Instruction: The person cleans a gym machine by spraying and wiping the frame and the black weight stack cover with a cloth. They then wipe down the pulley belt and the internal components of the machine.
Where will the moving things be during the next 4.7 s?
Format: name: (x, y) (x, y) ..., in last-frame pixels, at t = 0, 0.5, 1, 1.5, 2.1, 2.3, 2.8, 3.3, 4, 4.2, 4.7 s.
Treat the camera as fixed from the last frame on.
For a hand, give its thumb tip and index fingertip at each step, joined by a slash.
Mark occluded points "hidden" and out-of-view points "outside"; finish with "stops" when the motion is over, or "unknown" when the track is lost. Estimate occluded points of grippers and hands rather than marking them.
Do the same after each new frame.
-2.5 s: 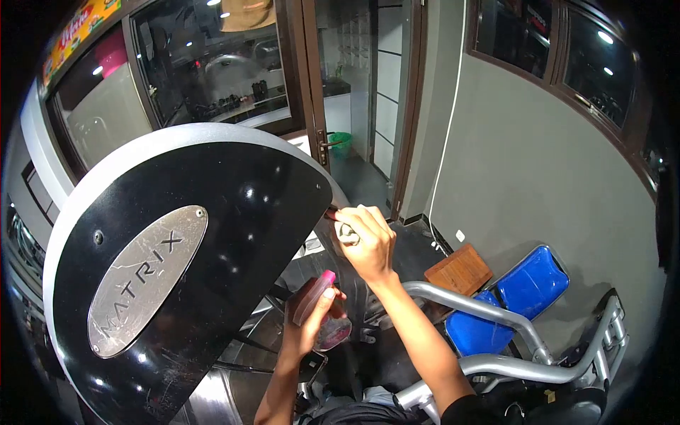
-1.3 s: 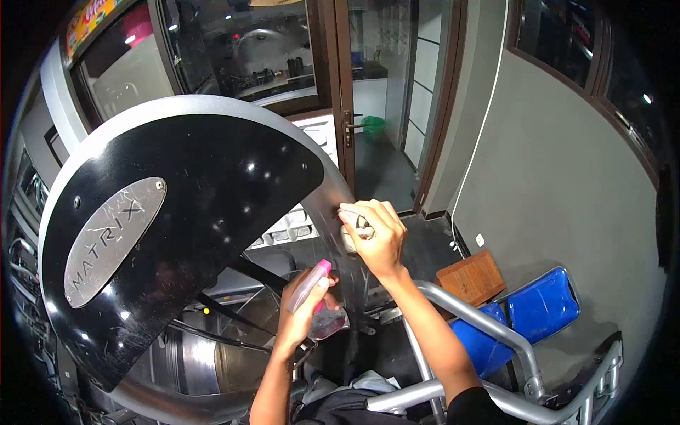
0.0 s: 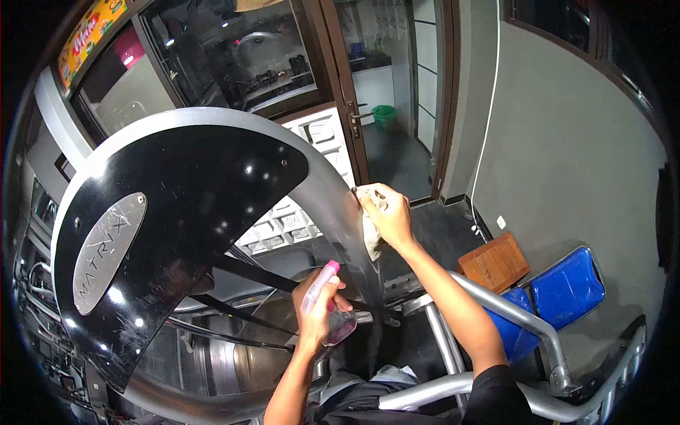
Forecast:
clear spray bottle with pink nozzle: (329, 305) (330, 306) (319, 312) (322, 319) (328, 318) (329, 318) (332, 313) (340, 312) (334, 316) stops
beige cleaning cloth: (371, 225) (389, 259) (372, 274) (359, 271) (377, 271) (386, 273) (381, 257) (383, 244) (374, 263) (377, 292) (366, 278)
left hand: (333, 274)/(339, 279) (333, 276)/(339, 277) (323, 292)/(327, 292) (330, 296)/(331, 299) (343, 299)/(340, 304) (342, 298)/(343, 303) (342, 293)/(345, 299) (349, 291)/(351, 298) (344, 299)/(346, 304) stops
right hand: (361, 192)/(366, 193) (383, 253)/(386, 242) (374, 273)/(361, 265) (360, 269)/(348, 263) (372, 268)/(364, 263) (382, 268)/(380, 261) (381, 239)/(382, 234) (369, 220)/(365, 215) (370, 257)/(374, 247) (375, 289)/(367, 280) (364, 277)/(354, 270)

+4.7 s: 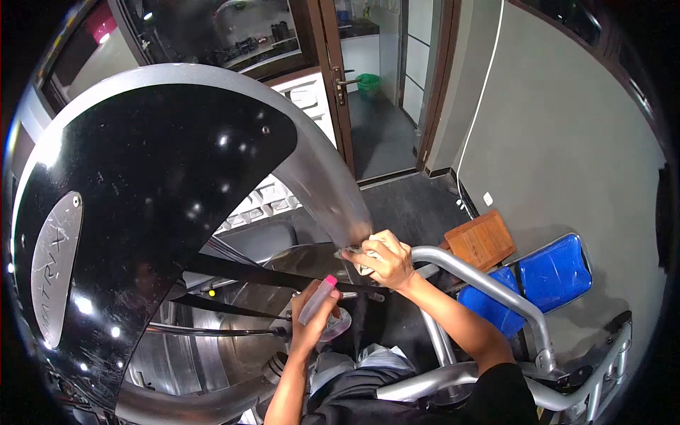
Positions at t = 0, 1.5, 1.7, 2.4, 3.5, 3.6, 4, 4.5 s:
beige cleaning cloth: (360, 259) (366, 264) (358, 260) (368, 260) (368, 275) (370, 269) (369, 276) (362, 276)
left hand: (336, 289)/(336, 294) (335, 298)/(335, 301) (335, 298)/(334, 303) (337, 301)/(338, 303) stops
right hand: (357, 257)/(347, 251) (381, 246)/(382, 242) (366, 249)/(375, 248) (382, 240)/(382, 235) (374, 257)/(376, 253) (376, 251)/(378, 246) (372, 261)/(373, 258) (369, 269)/(374, 264)

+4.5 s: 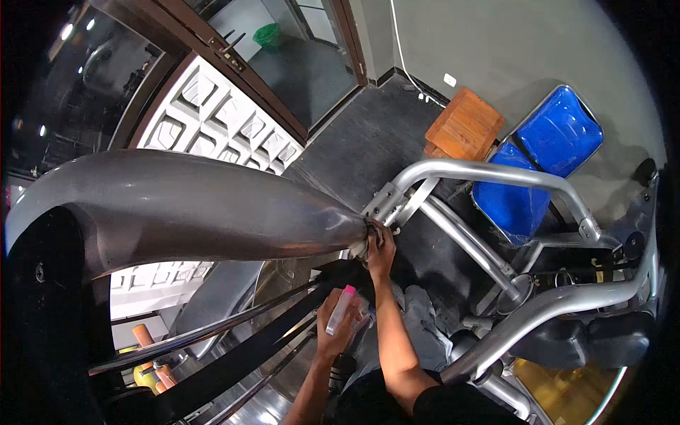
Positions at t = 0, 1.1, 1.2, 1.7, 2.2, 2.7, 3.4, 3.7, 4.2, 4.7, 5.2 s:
clear spray bottle with pink nozzle: (345, 312) (347, 310) (347, 307) (349, 310) (336, 336) (316, 375) outside outside outside outside outside
beige cleaning cloth: (367, 240) (373, 235) (371, 232) (373, 232) (368, 260) (325, 293) (281, 361) (279, 359) (262, 366) (229, 393) (198, 418)
left hand: (356, 301)/(356, 299) (357, 298)/(357, 297) (358, 296)/(357, 295) (361, 296)/(360, 295) (343, 316)/(346, 318) (310, 358)/(317, 354) outside/(250, 417) (223, 423)/(224, 414) (224, 422)/(227, 417) outside/(244, 422) outside/(252, 420)
right hand: (370, 229)/(371, 219) (377, 228)/(379, 219) (372, 219)/(374, 211) (368, 218)/(371, 212) (362, 240)/(371, 240) (292, 294)/(291, 283) (231, 370)/(239, 345) (234, 366)/(228, 335) (233, 365)/(202, 340) (227, 390)/(193, 396) (169, 405)/(139, 402)

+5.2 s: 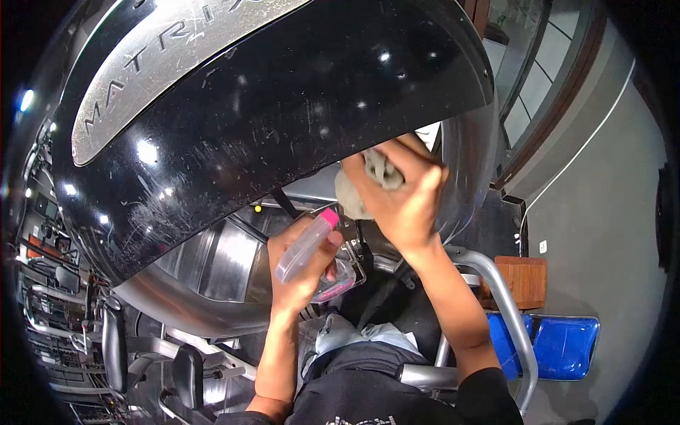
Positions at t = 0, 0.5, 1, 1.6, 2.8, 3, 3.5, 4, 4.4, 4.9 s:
clear spray bottle with pink nozzle: (318, 260) (331, 256) (341, 251) (353, 233) (369, 241) (369, 245) (377, 255) (379, 259) (383, 258) (387, 264)
beige cleaning cloth: (364, 184) (382, 205) (393, 242) (397, 249) (390, 267) (386, 263) (394, 268) (395, 273) (400, 282) (405, 282)
left hand: (336, 235)/(336, 238) (343, 227)/(343, 232) (360, 224)/(355, 227) (378, 217)/(371, 210) (386, 235)/(386, 222) (387, 238)/(389, 230) (394, 246)/(395, 239) (397, 252)/(396, 243) (398, 254)/(400, 245) (400, 261)/(402, 253)
right hand: (347, 153)/(351, 123) (369, 184)/(369, 161) (381, 228)/(381, 215) (389, 233)/(393, 221) (399, 251)/(403, 246) (389, 249)/(398, 240) (397, 255)/(402, 247) (401, 263)/(405, 253) (408, 270)/(411, 264) (411, 271)/(416, 265)

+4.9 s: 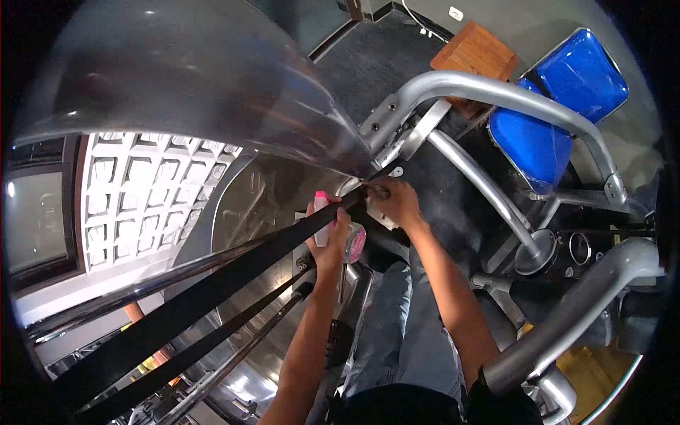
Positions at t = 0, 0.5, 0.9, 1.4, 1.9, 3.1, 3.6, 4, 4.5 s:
clear spray bottle with pink nozzle: (334, 228) (346, 216) (355, 209) (356, 208) (361, 210) (347, 255) (256, 354) (196, 396) (168, 424)
beige cleaning cloth: (380, 206) (385, 200) (388, 201) (395, 197) (400, 182) (402, 242) (197, 362) (145, 362) (161, 366)
left hand: (343, 207)/(334, 195) (352, 200)/(345, 191) (362, 195)/(355, 188) (363, 194)/(357, 187) (373, 192)/(364, 188) (351, 227)/(352, 221) (224, 349)/(243, 308) (150, 375)/(170, 359) (108, 398)/(126, 385)
right hand: (372, 189)/(369, 176) (377, 185)/(374, 175) (381, 189)/(375, 179) (389, 183)/(384, 169) (401, 172)/(397, 160) (411, 215)/(407, 209) (160, 353)/(156, 331) (134, 342)/(82, 321) (169, 367)/(107, 325)

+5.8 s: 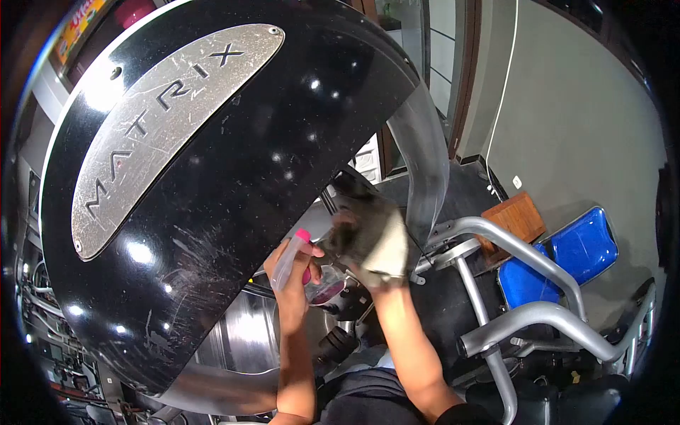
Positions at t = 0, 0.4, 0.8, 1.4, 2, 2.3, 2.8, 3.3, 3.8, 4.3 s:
clear spray bottle with pink nozzle: (305, 273) (314, 275) (320, 276) (342, 269) (349, 270) (356, 263) (383, 243) (393, 245) (385, 248) (396, 262)
beige cleaning cloth: (369, 234) (371, 230) (398, 248) (404, 254) (407, 254) (412, 254) (419, 266) (410, 274) (402, 278) (413, 275)
left hand: (303, 245)/(313, 248) (314, 248)/(322, 252) (325, 250)/(330, 254) (347, 238)/(350, 246) (361, 244)/(360, 248) (370, 237)/(365, 244) (407, 232)/(394, 224) (412, 238)/(400, 230) (401, 246)/(396, 239) (406, 260)/(400, 254)
right hand: (365, 221)/(349, 208) (387, 211)/(360, 199) (410, 227)/(394, 220) (419, 238)/(400, 228) (418, 239)/(402, 229) (421, 238)/(408, 233) (426, 254)/(416, 246) (421, 257)/(409, 250) (417, 263)/(406, 259) (425, 265)/(415, 262)

